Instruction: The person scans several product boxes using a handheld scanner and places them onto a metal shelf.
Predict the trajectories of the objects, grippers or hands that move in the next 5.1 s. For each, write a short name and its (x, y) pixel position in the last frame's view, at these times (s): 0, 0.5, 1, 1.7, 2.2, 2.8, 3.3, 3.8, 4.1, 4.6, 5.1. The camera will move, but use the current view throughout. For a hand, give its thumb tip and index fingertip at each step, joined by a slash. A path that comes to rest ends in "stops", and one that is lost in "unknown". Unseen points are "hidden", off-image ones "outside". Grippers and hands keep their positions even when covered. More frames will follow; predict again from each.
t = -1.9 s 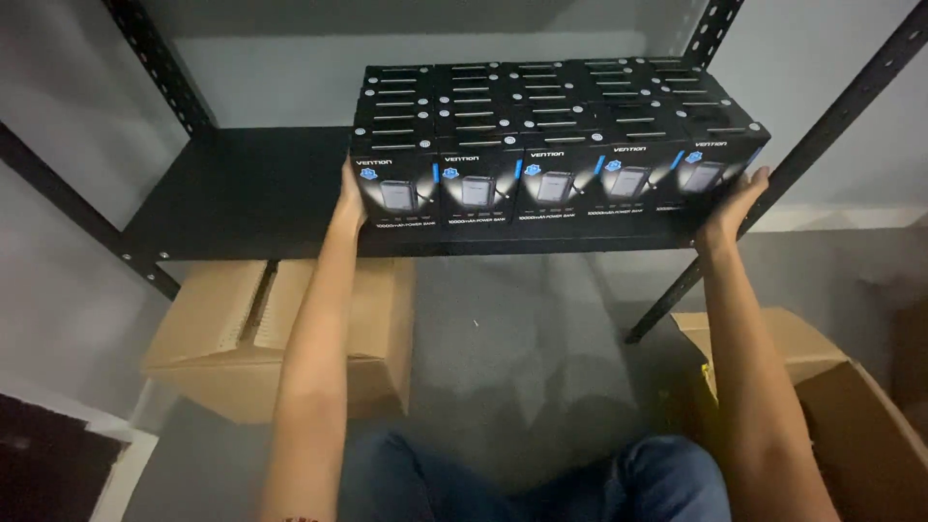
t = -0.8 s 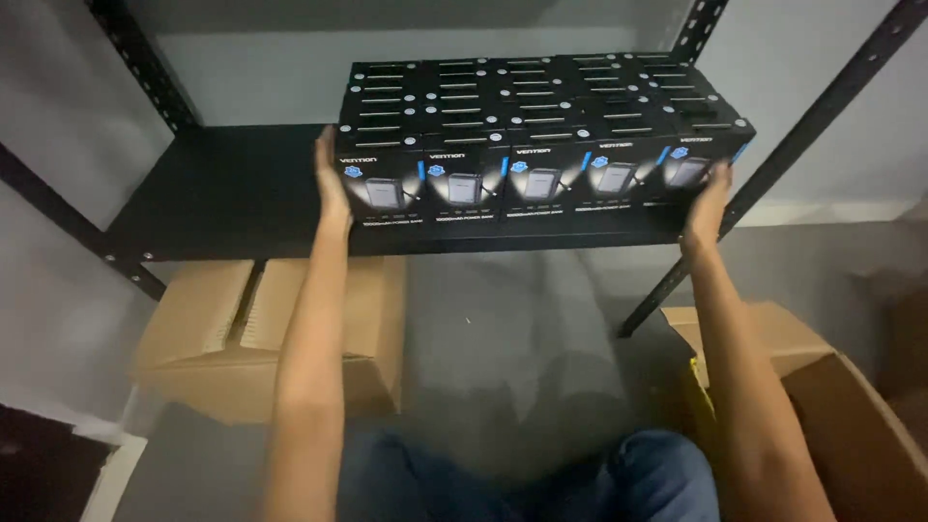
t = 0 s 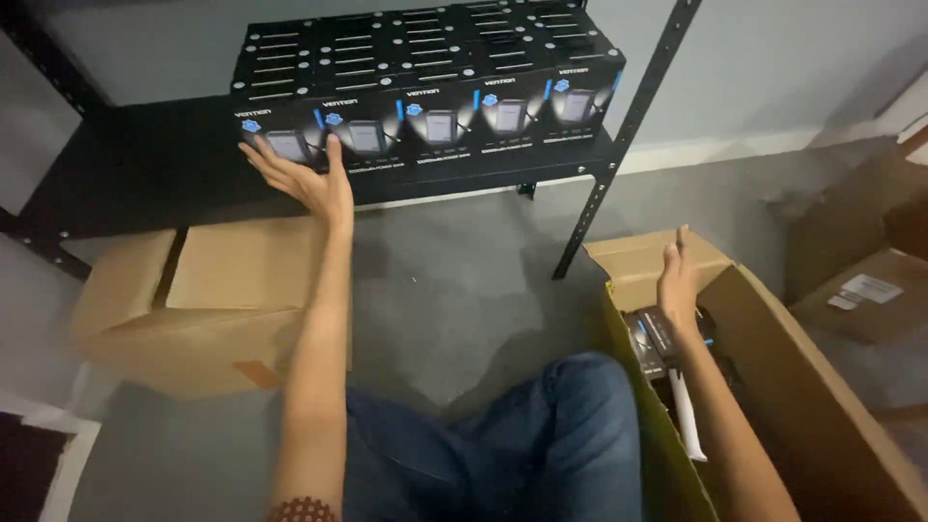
black Vention power bank box: (693, 328) (693, 328) (693, 328) (691, 341) (685, 342) (686, 335) (717, 318) (720, 281) (722, 264) (743, 245) (743, 244)
white and gray handheld barcode scanner: (687, 415) (687, 415) (687, 415) (687, 415) (687, 415) (687, 415) (687, 415) (705, 397) (708, 398) (785, 364) (757, 366)
left hand: (335, 136)/(255, 136) (335, 150)/(247, 138) (339, 154)/(245, 144) (689, 370)/(675, 341) (704, 337)/(687, 345) (692, 338)/(653, 326) (731, 360)/(685, 299) (697, 277)/(732, 285) (681, 255)/(725, 258) (713, 233)/(743, 236) (708, 227)/(746, 242)
right hand: (674, 245)/(682, 224) (544, 201)/(552, 175) (563, 204)/(576, 177) (703, 359)/(718, 348) (698, 345)/(704, 351) (704, 330)/(718, 344) (736, 320)/(747, 320) (680, 401)/(714, 389) (678, 400)/(706, 395) (733, 377)/(747, 374) (703, 388)/(716, 382)

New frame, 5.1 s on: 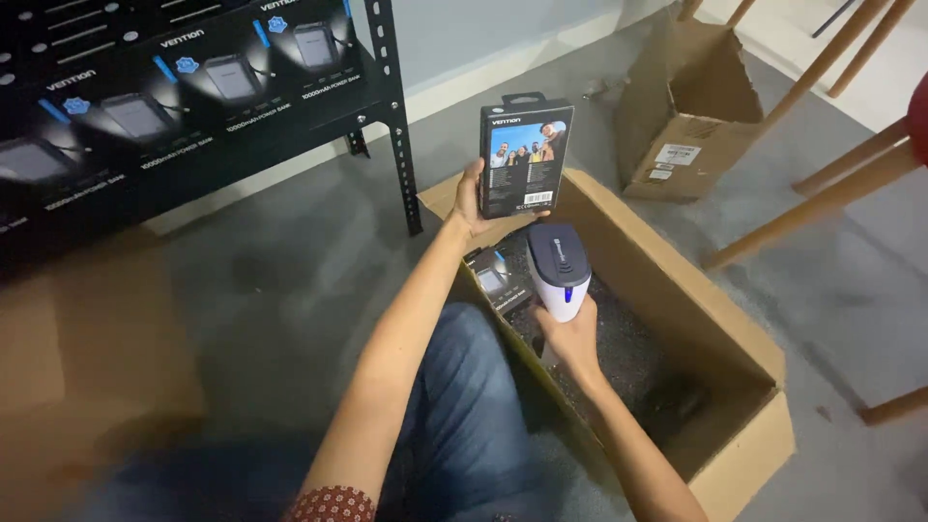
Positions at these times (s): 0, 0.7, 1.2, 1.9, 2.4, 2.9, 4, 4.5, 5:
black Vention power bank box: (525, 158) (506, 192) (522, 213) (385, 218) outside outside outside outside outside
white and gray handheld barcode scanner: (560, 281) (572, 292) (565, 299) (546, 324) stops
left hand: (485, 151)/(532, 154) (510, 203)/(502, 188) (548, 247)/(500, 200) (397, 236)/(351, 212) outside outside outside outside outside
right hand: (532, 313)/(541, 304) (553, 313)/(577, 295) (551, 305)/(580, 290) (423, 220)/(427, 189) outside outside outside outside outside

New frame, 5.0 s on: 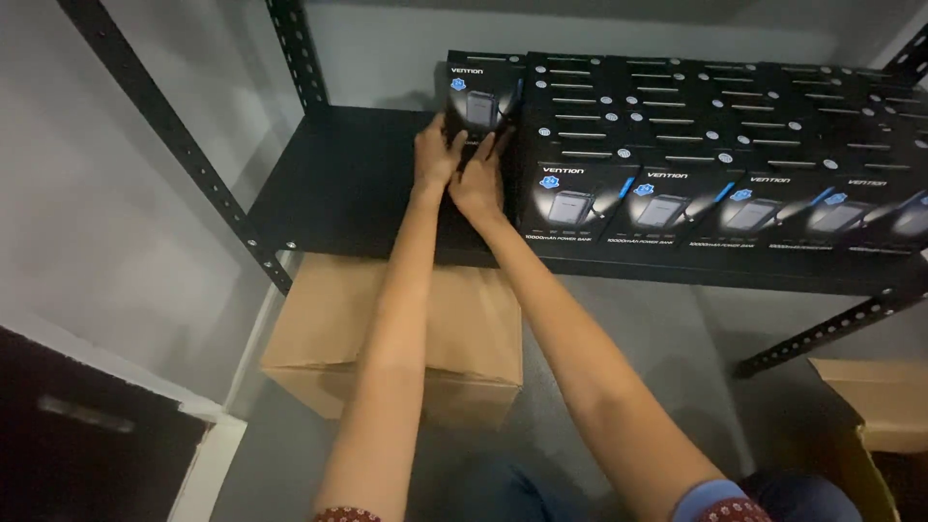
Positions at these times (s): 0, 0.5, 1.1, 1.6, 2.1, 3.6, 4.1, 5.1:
black Vention power bank box: (846, 495) (846, 495) (846, 495) (846, 495) (846, 495) outside outside outside
left hand: (466, 130)/(455, 121) (473, 132)/(450, 113) (467, 137)/(449, 114) (426, 167)/(399, 142) (722, 358)/(715, 345) outside/(925, 457) outside outside
right hand: (455, 174)/(494, 132) (455, 171)/(494, 128) (456, 172)/(491, 133) (437, 206)/(450, 163) (691, 406)/(724, 357) outside outside outside

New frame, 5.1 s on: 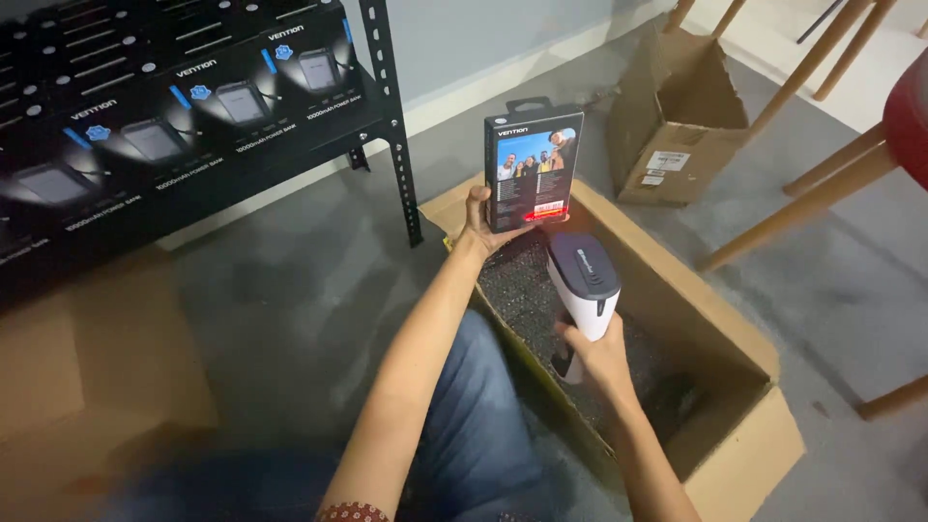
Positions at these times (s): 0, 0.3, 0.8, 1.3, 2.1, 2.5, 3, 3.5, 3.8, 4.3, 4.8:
black Vention power bank box: (532, 170) (533, 172) (530, 212) (537, 247) (245, 236) outside outside outside outside outside outside
white and gray handheld barcode scanner: (583, 296) (585, 292) (573, 289) (561, 313) (540, 335) (540, 335) hidden hidden hidden hidden hidden
left hand: (492, 192)/(530, 162) (490, 194)/(534, 155) (546, 220)/(530, 190) (564, 273)/(510, 237) (289, 244)/(241, 229) outside outside outside outside outside outside
right hand: (549, 328)/(562, 318) (561, 331)/(567, 325) (555, 309)/(578, 293) (543, 326)/(568, 310) (352, 240)/(349, 208) (27, 330)/(4, 286) outside outside outside outside outside

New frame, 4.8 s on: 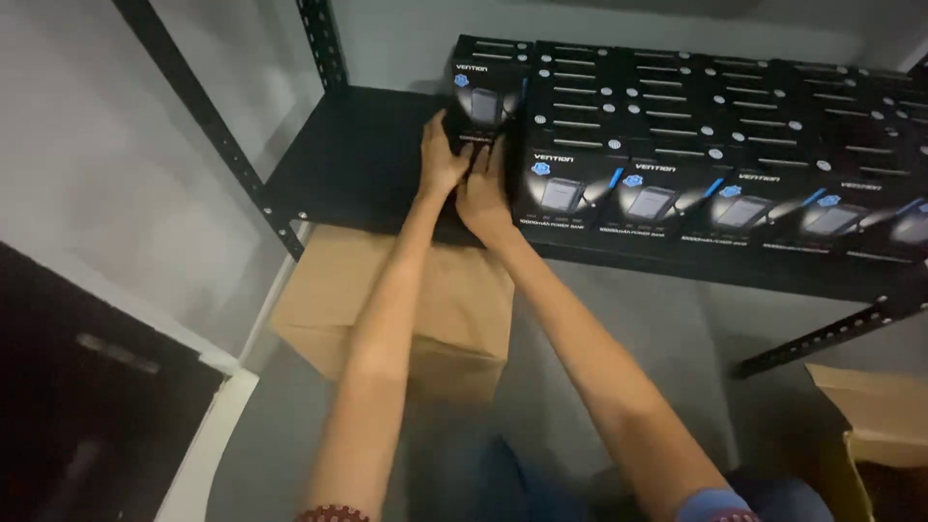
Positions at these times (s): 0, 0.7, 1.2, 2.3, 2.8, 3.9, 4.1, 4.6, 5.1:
brown cardboard carton of packaged accessories: (393, 310) (395, 295) (407, 300) (373, 370) (378, 376) (389, 394) (407, 399) (356, 458) (359, 475)
left hand: (470, 143)/(445, 109) (352, 313)/(314, 283) (296, 298)/(277, 290) (229, 458)/(223, 457) (267, 374)/(251, 374) (314, 390)/(285, 368) (326, 378)/(281, 362) (271, 446)/(216, 430) (315, 491)/(241, 435)
right hand: (461, 180)/(486, 145) (442, 318)/(456, 286) (443, 322)/(497, 290) (434, 521)/(503, 448) (457, 369)/(510, 332) (461, 395)/(524, 354) (476, 440)/(547, 400) (453, 490)/(519, 432) (459, 507)/(528, 437)

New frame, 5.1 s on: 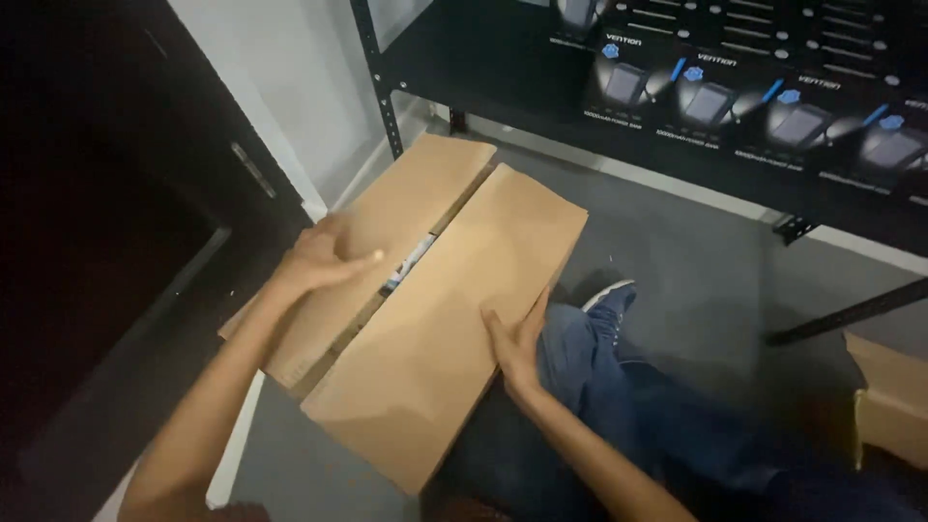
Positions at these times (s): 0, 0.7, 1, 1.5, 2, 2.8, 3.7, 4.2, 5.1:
brown cardboard carton of packaged accessories: (412, 307) (395, 295) (425, 315) (431, 312) (445, 302) (437, 304) (427, 293) (432, 306) (420, 314)
left hand: (390, 250)/(346, 214) (252, 200)/(265, 171) (318, 228)/(300, 216) (432, 237)/(423, 235) (506, 168)/(502, 121) (395, 243)/(385, 242) (384, 263)/(360, 288) (392, 265)/(366, 299) (284, 261)/(287, 296)
right hand: (485, 303)/(551, 280) (430, 261)/(439, 254) (591, 350)/(584, 319) (572, 366)/(543, 314) (550, 305)/(548, 281) (556, 262)/(555, 251) (556, 253)/(551, 253) (533, 300)/(535, 304) (488, 325)/(503, 339)

